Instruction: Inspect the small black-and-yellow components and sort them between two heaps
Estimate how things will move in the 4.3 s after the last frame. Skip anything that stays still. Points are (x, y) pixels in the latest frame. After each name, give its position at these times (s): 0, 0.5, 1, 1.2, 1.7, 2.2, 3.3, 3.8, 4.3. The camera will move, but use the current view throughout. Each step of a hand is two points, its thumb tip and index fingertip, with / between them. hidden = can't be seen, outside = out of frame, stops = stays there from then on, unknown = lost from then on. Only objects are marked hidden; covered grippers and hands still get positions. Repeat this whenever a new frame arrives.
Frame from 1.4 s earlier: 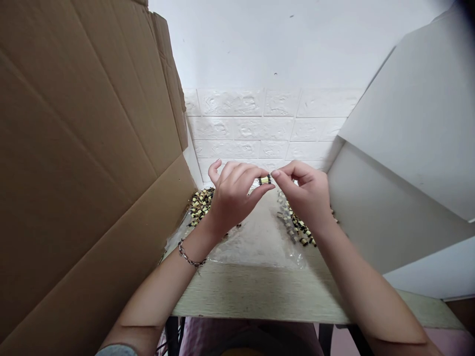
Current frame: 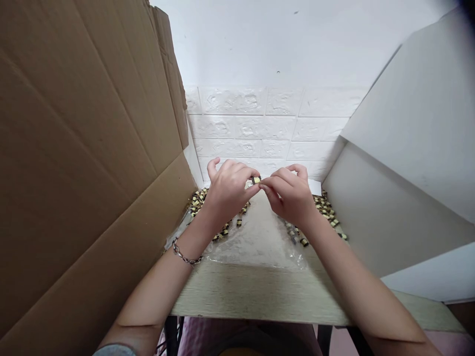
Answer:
left hand: (262, 182)/(258, 181) (260, 171)/(264, 180) (264, 175)/(268, 186) (265, 177)/(265, 188) (264, 176)/(262, 187) (266, 184)/(262, 184) (266, 180)/(262, 177) (262, 182)/(265, 178) (259, 181)/(262, 178)
right hand: (264, 185)/(262, 188) (274, 180)/(273, 176) (273, 182)/(267, 180) (271, 182)/(266, 180) (269, 181)/(265, 180) (269, 184)/(264, 186) (273, 173)/(269, 192) (269, 178)/(266, 194) (264, 182)/(262, 195)

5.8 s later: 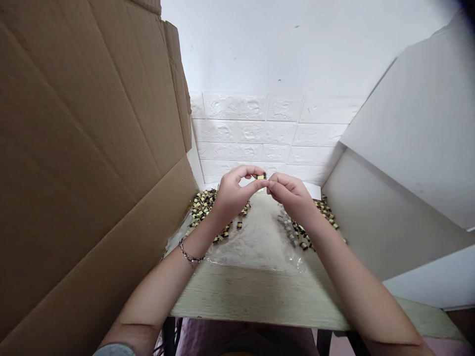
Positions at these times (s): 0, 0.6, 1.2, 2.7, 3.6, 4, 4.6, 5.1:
small black-and-yellow component: (261, 177) (263, 185) (265, 189) (254, 173) (259, 177) (266, 172) (294, 167) (274, 175)
left hand: (269, 181)/(262, 175) (265, 178)/(267, 190) (267, 184)/(267, 195) (250, 167)/(255, 176) (260, 174)/(265, 181) (266, 172)/(270, 175) (298, 176)/(292, 149) (278, 177)/(269, 165)
right hand: (268, 183)/(271, 195) (273, 184)/(274, 194) (274, 184)/(276, 193) (269, 175)/(266, 179) (267, 177)/(260, 177) (272, 176)/(267, 174) (301, 169)/(294, 159) (279, 176)/(275, 175)

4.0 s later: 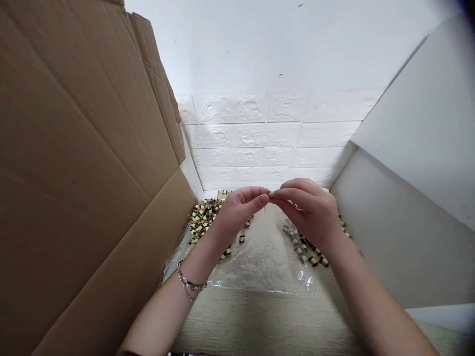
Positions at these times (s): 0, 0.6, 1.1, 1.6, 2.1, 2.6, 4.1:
small black-and-yellow component: (269, 195) (304, 191) (278, 191) hidden hidden hidden hidden
crumpled white tissue: hidden hidden hidden (266, 184) (259, 192) (265, 194) (280, 213)
left hand: (270, 196)/(273, 195) (309, 201)/(301, 171) (283, 194)/(271, 177) (249, 199)/(242, 184) (250, 208)/(245, 197) (247, 188)/(243, 173) (283, 196)/(276, 197)
right hand: (276, 200)/(271, 198) (312, 193)/(303, 182) (284, 193)/(279, 191) (309, 206)/(314, 206) (259, 194)/(258, 196) (273, 181)/(271, 182) (275, 189)/(271, 191)

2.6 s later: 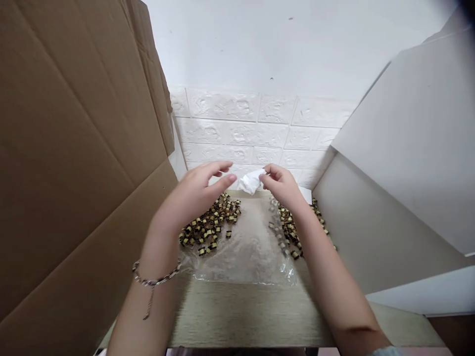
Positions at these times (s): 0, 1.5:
crumpled white tissue: (251, 181) (262, 188)
left hand: (235, 176)/(232, 165) (269, 188)/(262, 190)

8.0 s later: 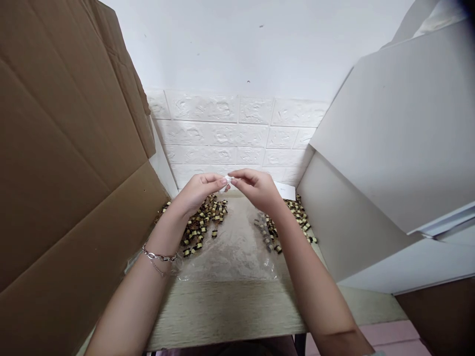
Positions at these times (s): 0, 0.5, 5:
left hand: (230, 181)/(228, 190) (229, 181)/(228, 191) (230, 194)/(231, 200)
right hand: (234, 180)/(227, 179) (231, 181)/(225, 182) (225, 214)/(227, 214)

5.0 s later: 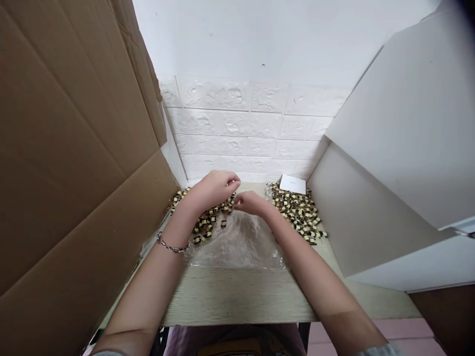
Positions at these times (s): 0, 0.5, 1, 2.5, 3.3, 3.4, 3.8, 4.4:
small black-and-yellow component: (223, 223) (223, 223) (241, 208) (241, 165) (246, 166) (246, 165) (246, 166) (244, 171)
left hand: (242, 182)/(242, 189) (235, 192)/(230, 193) (229, 189)/(224, 184) (248, 169)/(246, 160) (248, 172)/(248, 163) (249, 171)/(248, 164) (247, 173)/(244, 167) (246, 178)/(241, 175)
right hand: (234, 204)/(236, 204) (225, 214)/(228, 217) (242, 202)/(244, 207) (257, 159)/(260, 168) (251, 166)/(252, 173) (252, 165)/(252, 173) (251, 166)/(252, 174) (250, 171)/(253, 180)

